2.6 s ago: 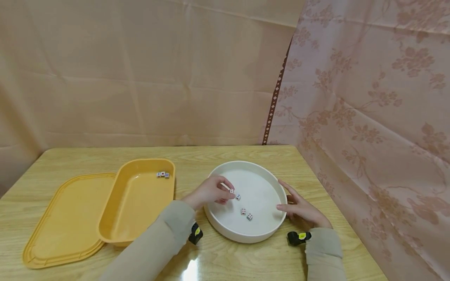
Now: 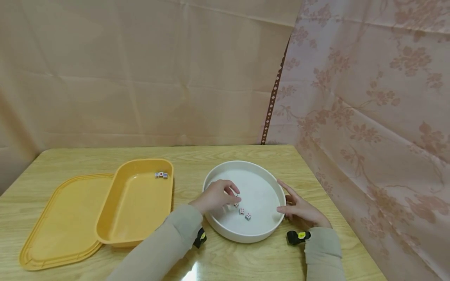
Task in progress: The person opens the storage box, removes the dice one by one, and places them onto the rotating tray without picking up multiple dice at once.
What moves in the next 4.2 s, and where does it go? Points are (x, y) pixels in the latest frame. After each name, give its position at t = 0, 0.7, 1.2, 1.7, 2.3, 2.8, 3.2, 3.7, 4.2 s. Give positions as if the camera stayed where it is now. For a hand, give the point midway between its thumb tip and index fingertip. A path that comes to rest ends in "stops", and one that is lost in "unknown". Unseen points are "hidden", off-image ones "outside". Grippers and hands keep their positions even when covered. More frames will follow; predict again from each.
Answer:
left hand: (240, 197) (235, 176) (224, 162) (205, 152) (178, 156) (166, 160) (162, 165) (161, 172) (161, 175)

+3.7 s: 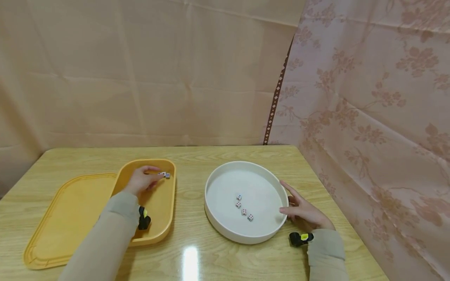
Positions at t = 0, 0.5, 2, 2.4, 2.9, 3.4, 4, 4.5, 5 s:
small white die: (159, 176) (159, 176) (160, 176) (159, 176) (157, 173) (159, 165) (174, 159) (191, 161) (207, 167)
left hand: (163, 172) (163, 175) (164, 179) (163, 177) (161, 175) (163, 167) (178, 160) (195, 163) (210, 169)

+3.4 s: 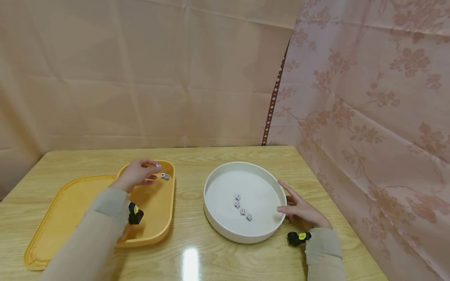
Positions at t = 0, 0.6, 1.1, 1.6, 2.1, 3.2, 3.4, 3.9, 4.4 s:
small white die: (158, 166) (173, 159) (190, 162) (206, 167) (219, 172) (234, 190) (235, 191) (238, 197) (242, 210)
left hand: (162, 168) (177, 161) (194, 164) (209, 169) (222, 175) (237, 191) (237, 193) (240, 199) (244, 212)

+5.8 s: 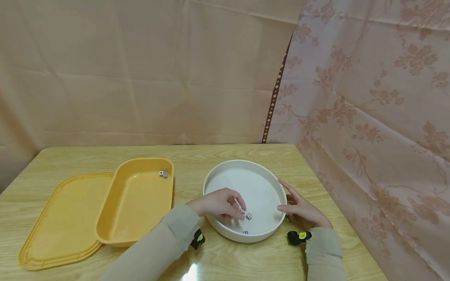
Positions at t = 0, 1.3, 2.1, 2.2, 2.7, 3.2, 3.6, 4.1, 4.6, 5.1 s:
left hand: (245, 213) (216, 165) (184, 151) (181, 151) (172, 157) (166, 157) (165, 163) (164, 171) (164, 174) (165, 176)

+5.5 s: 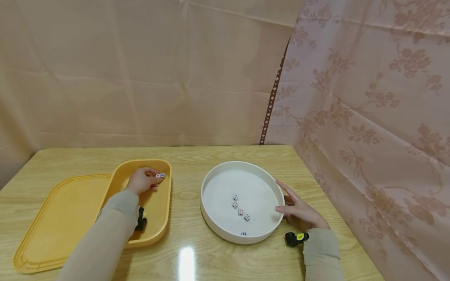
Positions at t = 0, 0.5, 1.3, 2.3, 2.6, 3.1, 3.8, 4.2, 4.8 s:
small white die: (158, 176) (157, 175) (160, 161) (188, 153) (196, 155) (211, 169) (226, 185) (231, 191) (236, 197)
left hand: (162, 179) (162, 177) (165, 162) (192, 155) (200, 157) (213, 171) (229, 187) (234, 193) (238, 200)

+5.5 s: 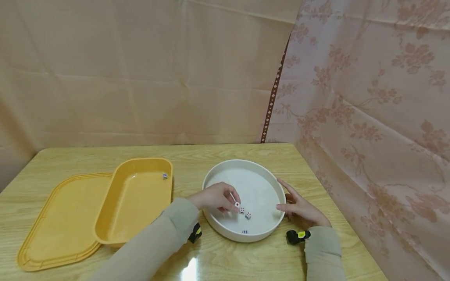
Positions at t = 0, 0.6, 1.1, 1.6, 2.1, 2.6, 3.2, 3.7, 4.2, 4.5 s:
small white die: (238, 205) (236, 210) (236, 215) stops
left hand: (239, 208) (238, 213) (238, 211) (240, 199) (233, 177) (219, 165) (201, 157) (188, 155) (176, 157) (172, 160)

